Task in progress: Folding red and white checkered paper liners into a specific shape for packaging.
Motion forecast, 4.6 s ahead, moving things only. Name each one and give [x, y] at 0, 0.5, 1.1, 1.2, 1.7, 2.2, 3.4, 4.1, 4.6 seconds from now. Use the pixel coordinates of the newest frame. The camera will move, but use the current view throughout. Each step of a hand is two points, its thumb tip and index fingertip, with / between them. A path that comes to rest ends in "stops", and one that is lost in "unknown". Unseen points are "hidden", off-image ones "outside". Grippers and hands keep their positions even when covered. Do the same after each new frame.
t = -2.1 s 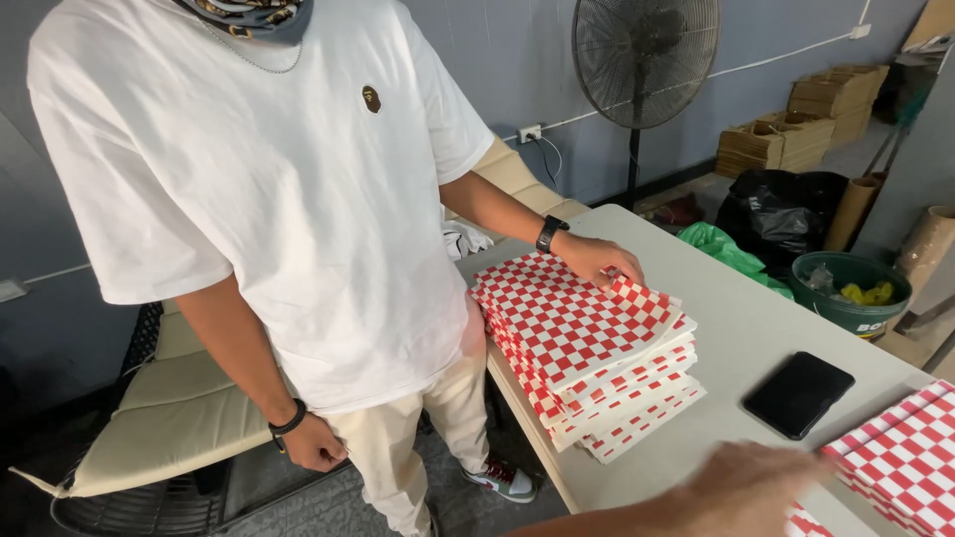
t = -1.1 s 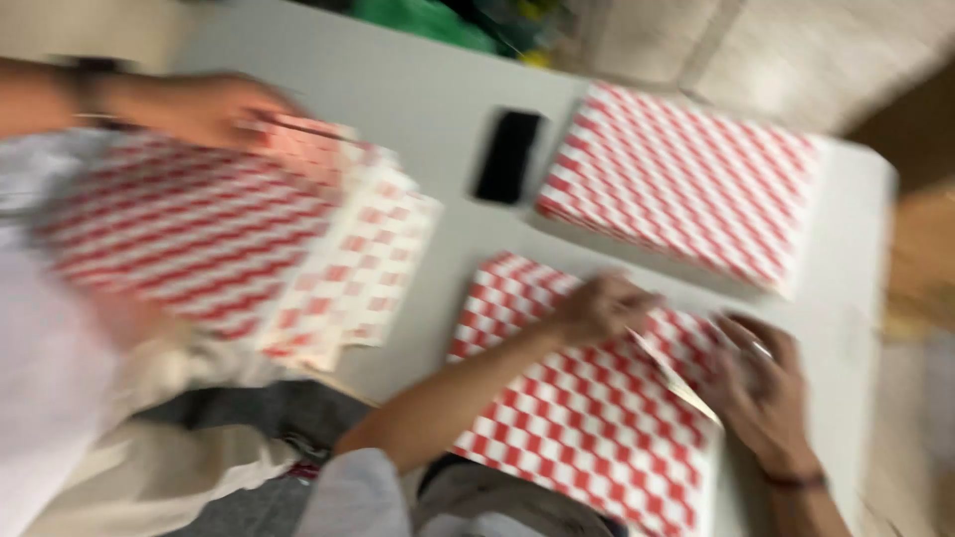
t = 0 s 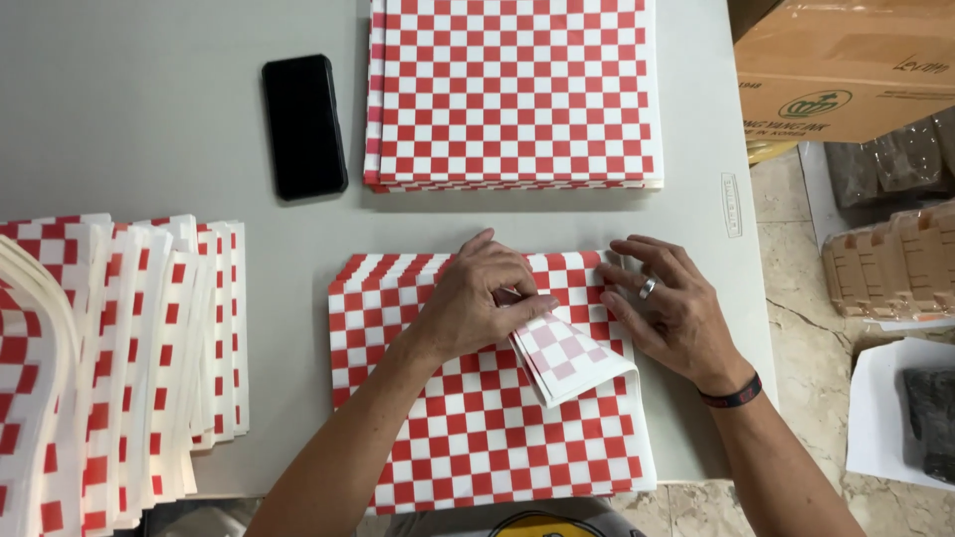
thin stack of red and white checkered paper liners: [489, 382] [485, 390] [484, 386] [485, 391] [460, 408] [471, 396] [494, 388] [501, 390] [500, 399]
left hand: [549, 304]/[532, 303] [550, 306]/[534, 298] [551, 304]/[531, 302] [551, 303]/[531, 301] [557, 316]/[539, 280] [553, 306]/[530, 299] [555, 302]/[529, 300] [554, 291]/[526, 309] [557, 307]/[535, 277]
right hand: [607, 296]/[598, 266] [604, 301]/[595, 275] [603, 308]/[590, 282] [605, 307]/[591, 274] [648, 293]/[609, 255] [606, 306]/[587, 283] [603, 315]/[590, 290] [615, 303]/[594, 285] [644, 301]/[612, 262]

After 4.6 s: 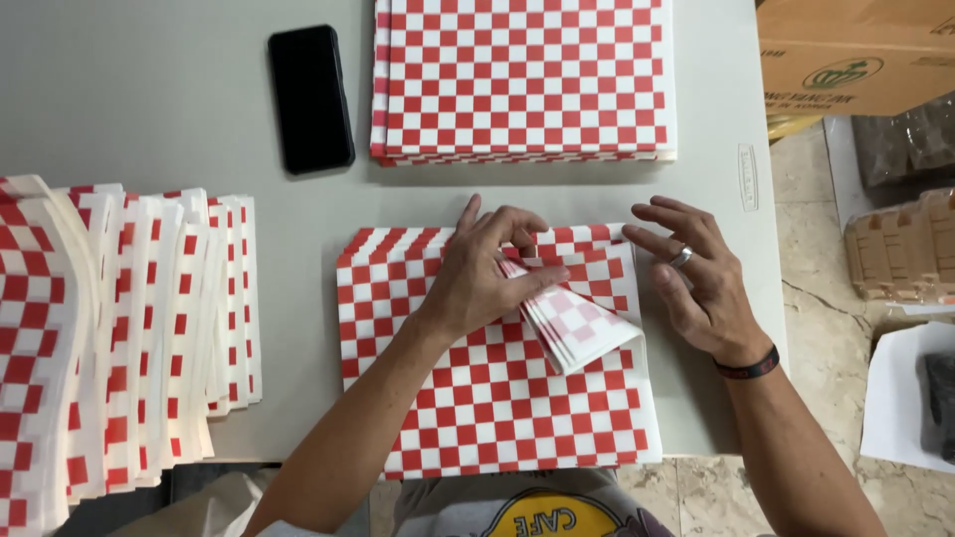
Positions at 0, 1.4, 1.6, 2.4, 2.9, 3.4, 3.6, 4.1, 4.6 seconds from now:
left hand: [564, 279]/[542, 249] [549, 270]/[533, 283] [559, 277]/[522, 279] [559, 275]/[535, 287] [559, 280]/[539, 272] [569, 289]/[550, 255] [564, 274]/[535, 290] [561, 279]/[543, 267] [567, 275]/[538, 288]
right hand: [652, 272]/[620, 233] [641, 271]/[615, 250] [627, 276]/[607, 259] [643, 275]/[611, 252] [619, 283]/[594, 262] [666, 271]/[628, 239] [636, 277]/[608, 258] [648, 275]/[627, 226] [639, 271]/[612, 256]

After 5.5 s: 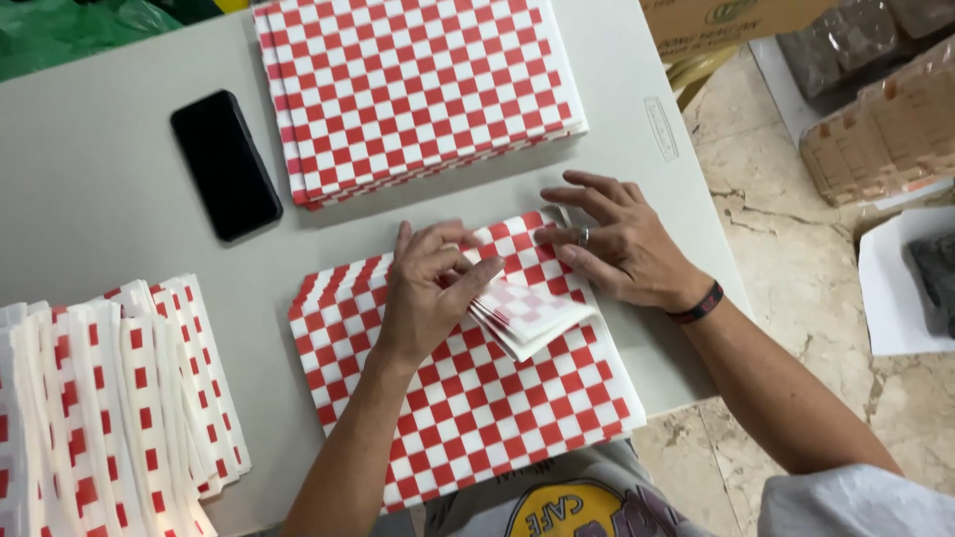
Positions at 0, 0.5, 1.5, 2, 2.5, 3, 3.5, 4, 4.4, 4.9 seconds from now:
right hand: [563, 251]/[538, 239] [609, 251]/[559, 198] [552, 279]/[552, 266] [561, 284]/[540, 256] [595, 258]/[553, 213] [570, 256]/[539, 226] [583, 258]/[549, 207] [578, 253]/[545, 229] [593, 242]/[555, 208] [568, 257]/[543, 234]

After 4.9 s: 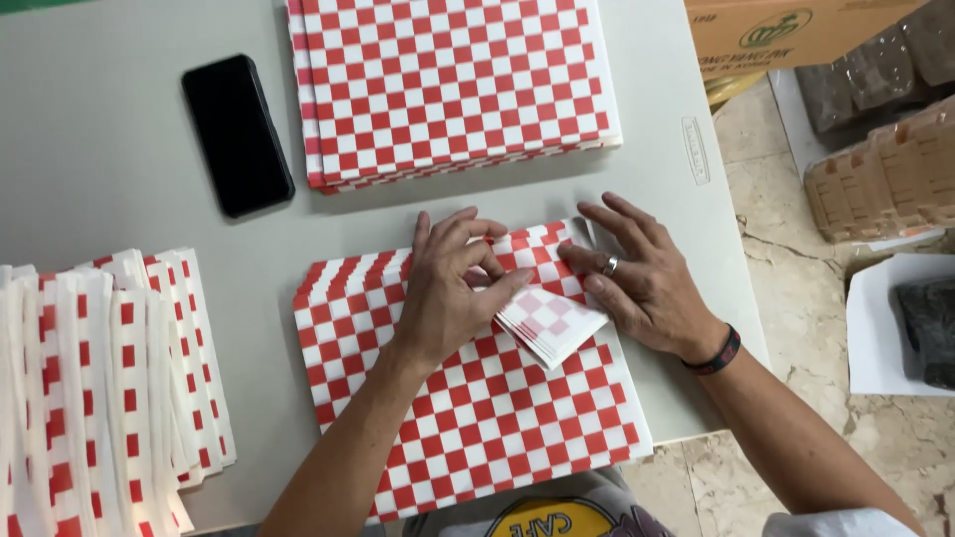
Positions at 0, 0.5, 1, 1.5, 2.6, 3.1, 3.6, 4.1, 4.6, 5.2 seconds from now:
thin stack of red and white checkered paper liners: [470, 373] [477, 370] [550, 366] [533, 336] [589, 355] [543, 343] [533, 340] [549, 341] [506, 373] [490, 384]
left hand: [530, 276]/[500, 280] [531, 271]/[496, 289] [523, 276]/[498, 288] [466, 241]/[450, 246] unknown
right hand: [591, 277]/[565, 249] [607, 268]/[575, 239] [618, 296]/[585, 248] [621, 298]/[590, 261] [625, 288]/[590, 253] [615, 298]/[578, 261] [619, 289]/[587, 252] [619, 293]/[584, 254] [633, 280]/[598, 245] [604, 284]/[567, 250]

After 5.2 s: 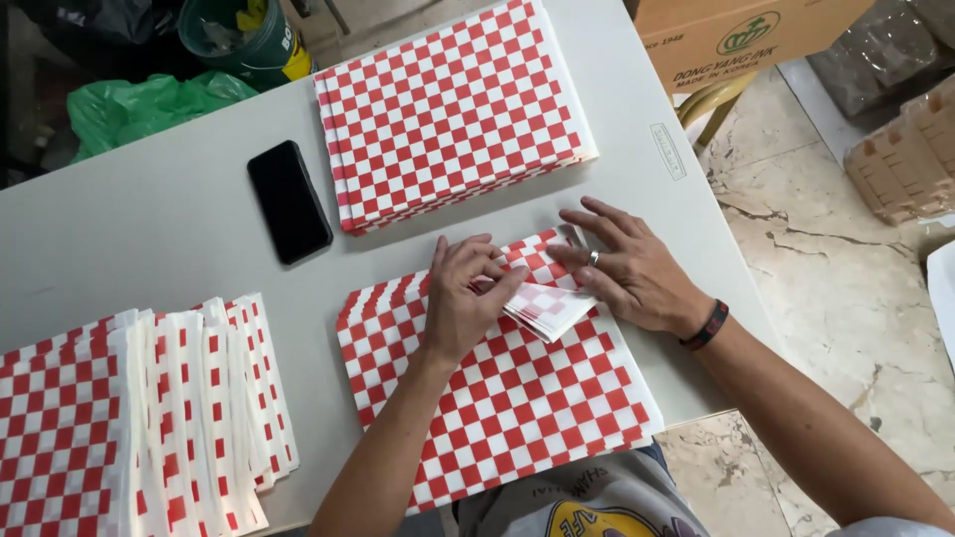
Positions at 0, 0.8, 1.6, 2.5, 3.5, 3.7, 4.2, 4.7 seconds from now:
thin stack of red and white checkered paper liners: [495, 373] [495, 372] [495, 368] [496, 369] hidden hidden hidden [551, 344]
right hand: [579, 272]/[549, 250] [580, 269]/[551, 252] [587, 260]/[558, 244] [592, 259]/[563, 222] [602, 255]/[589, 205] [616, 246]/[620, 224] [644, 223]/[660, 230] [627, 232]/[632, 232]

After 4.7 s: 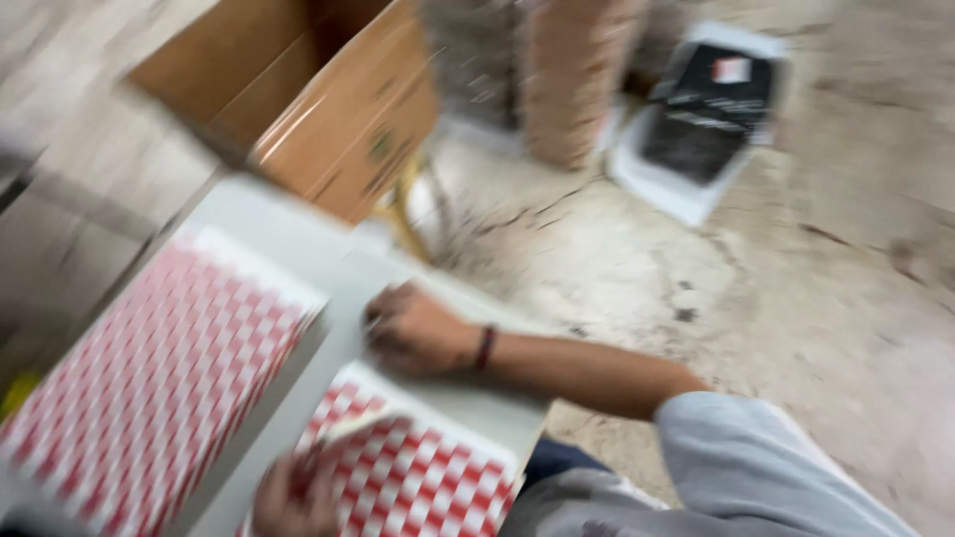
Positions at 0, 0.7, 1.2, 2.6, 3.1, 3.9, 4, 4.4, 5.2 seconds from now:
thin stack of red and white checkered paper liners: [395, 477] outside outside outside stops
left hand: [322, 466]/[315, 471] [300, 460]/[307, 481] [306, 458]/[295, 463] [304, 453]/[290, 466] [304, 452]/[305, 478] [304, 451]/[304, 481] [304, 451]/[304, 478] [295, 451]/[300, 481] [295, 451]/[300, 480]
right hand: [369, 353]/[375, 349] [344, 412]/[322, 410] [347, 395]/[315, 392] [347, 396]/[310, 389] [344, 414]/[320, 412] [344, 409]/[312, 404] [344, 401]/[308, 393] [344, 408]/[325, 406] [345, 406]/[326, 406]

